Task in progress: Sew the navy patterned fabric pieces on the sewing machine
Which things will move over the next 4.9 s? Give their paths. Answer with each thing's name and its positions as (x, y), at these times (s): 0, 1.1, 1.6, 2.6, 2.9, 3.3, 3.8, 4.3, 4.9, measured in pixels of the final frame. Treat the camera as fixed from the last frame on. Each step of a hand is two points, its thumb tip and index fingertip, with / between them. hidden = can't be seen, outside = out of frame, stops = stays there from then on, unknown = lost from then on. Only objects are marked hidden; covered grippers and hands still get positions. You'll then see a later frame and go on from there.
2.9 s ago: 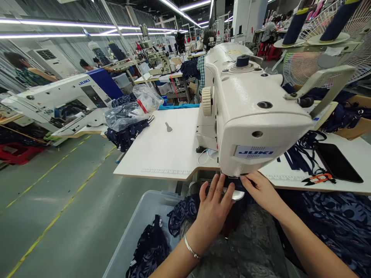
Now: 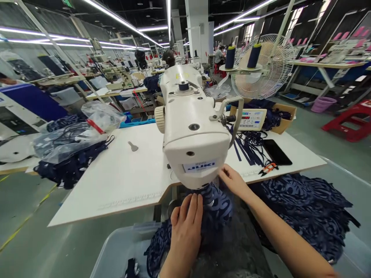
navy patterned fabric garment piece: (213, 207) (209, 206) (213, 215) (212, 226) (215, 229) (211, 220) (208, 215) (206, 209) (207, 200)
navy strap: (237, 151) (234, 170) (225, 176) (223, 177) (225, 175) (222, 180) (220, 181) (216, 185) hidden
left hand: (189, 217)/(201, 197) (206, 227)/(210, 214) (209, 212)/(212, 209) (210, 218)/(214, 208) (205, 219)/(210, 210) (208, 223)/(214, 211) (208, 223)/(214, 209) (211, 220)/(215, 204) (210, 222)/(214, 202)
right hand: (219, 169)/(219, 174) (231, 179)/(225, 183) (215, 181)/(212, 178) (213, 188)/(214, 190) (213, 183)/(216, 185) (209, 190)/(212, 191) (209, 189)/(213, 192) (210, 185)/(212, 189) (209, 184)/(210, 187)

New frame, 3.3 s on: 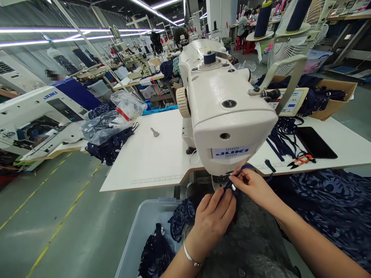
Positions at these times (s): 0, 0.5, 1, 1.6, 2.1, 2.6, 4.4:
navy patterned fabric garment piece: (232, 205) (229, 201) (226, 194) (227, 186) (231, 187) stops
navy strap: (246, 168) (243, 169) (238, 172) hidden hidden hidden hidden
left hand: (229, 207)/(235, 198) (229, 208)/(235, 196) (232, 205)/(236, 191) (231, 207)/(236, 189) (237, 195)/(233, 181) stops
right hand: (230, 176)/(232, 178) (230, 176)/(233, 179) (232, 172)/(233, 176) (230, 171)/(230, 174) (227, 165)/(221, 166) (226, 163)/(220, 163) (228, 164)/(225, 160)

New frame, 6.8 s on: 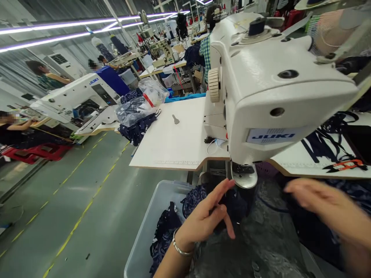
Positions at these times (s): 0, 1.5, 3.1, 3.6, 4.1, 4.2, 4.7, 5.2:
navy patterned fabric garment piece: (235, 205) (218, 202) (229, 209) (250, 212) (249, 214) (250, 215) (249, 215) (246, 201)
navy strap: (270, 205) hidden (255, 202) (273, 188) (284, 206) (287, 211) (286, 211) (258, 177)
left hand: (225, 206)/(230, 184) (247, 209)/(245, 204) (245, 208)/(241, 208) (253, 200)/(243, 198) (250, 201)/(248, 210) (249, 203)/(250, 214) (252, 204)/(248, 212) (244, 188)/(234, 185)

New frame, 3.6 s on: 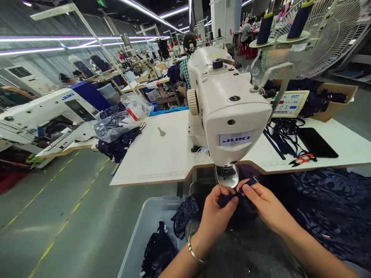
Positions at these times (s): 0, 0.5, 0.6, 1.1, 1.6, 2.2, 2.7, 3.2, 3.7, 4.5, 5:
navy patterned fabric garment piece: (235, 210) (234, 212) (234, 212) (234, 213) (231, 201) (234, 192) (232, 184) (232, 182) (231, 181) (230, 179) (230, 184)
navy strap: (249, 184) (258, 197) (261, 201) (260, 201) (238, 177) (237, 168) hidden hidden hidden hidden hidden
left hand: (236, 198)/(228, 198) (233, 200)/(232, 207) (233, 202)/(234, 211) (235, 202)/(232, 210) (228, 189)/(220, 188) (227, 195)/(236, 186) (233, 190)/(234, 178) (233, 186)/(231, 174) stops
right hand: (243, 186)/(237, 190) (244, 197)/(243, 198) (245, 200)/(245, 201) (245, 199)/(245, 200) (233, 182)/(231, 182) (232, 173)/(233, 166) (233, 162)/(235, 165) (230, 158)/(226, 158) (229, 159)/(225, 156) (228, 158)/(223, 150) (240, 168)/(236, 173)

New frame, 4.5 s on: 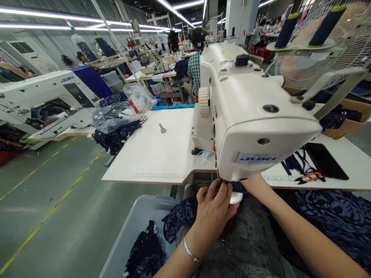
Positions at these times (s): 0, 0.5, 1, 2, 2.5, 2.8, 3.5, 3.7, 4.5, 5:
navy patterned fabric garment piece: (233, 193) (231, 197) (229, 225) (241, 221) (248, 220) (236, 217) (239, 207) (241, 205) stops
left hand: (235, 201)/(232, 186) (237, 203)/(233, 187) (221, 211)/(225, 209) (234, 225)/(234, 228) (248, 243)/(243, 225) (222, 198)/(229, 191) (227, 198)/(234, 187) (227, 197)/(234, 185) (226, 197)/(232, 186) (244, 210)/(235, 186)
right hand: (232, 168)/(228, 159) (243, 180)/(238, 184) (241, 197)/(241, 214) (245, 199)/(245, 207) (243, 232)/(240, 240) (241, 196)/(231, 188) (239, 177)/(242, 178) (239, 177)/(240, 177) (237, 177)/(240, 182) (238, 176)/(243, 180)

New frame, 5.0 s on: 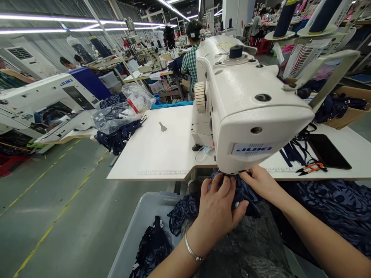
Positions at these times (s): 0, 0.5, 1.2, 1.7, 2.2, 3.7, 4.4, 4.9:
navy patterned fabric garment piece: (242, 195) (242, 195) (243, 196) (242, 196) (242, 193) (237, 203) (233, 206) (234, 206)
navy strap: hidden hidden hidden hidden hidden (274, 140) (250, 165) (248, 168)
left hand: (244, 200)/(235, 179) (227, 196)/(238, 182) (232, 196)/(234, 180) (232, 195)/(234, 180) (229, 195)/(231, 180) (235, 187)/(236, 182) (229, 192)/(238, 186) (231, 193)/(242, 189)
right hand: (239, 169)/(243, 172) (240, 173)/(242, 175) (239, 169)/(241, 169) (239, 169)/(241, 169) (245, 165)/(244, 170) (276, 155)/(282, 158) (243, 172)/(241, 170) (240, 173)/(239, 172)

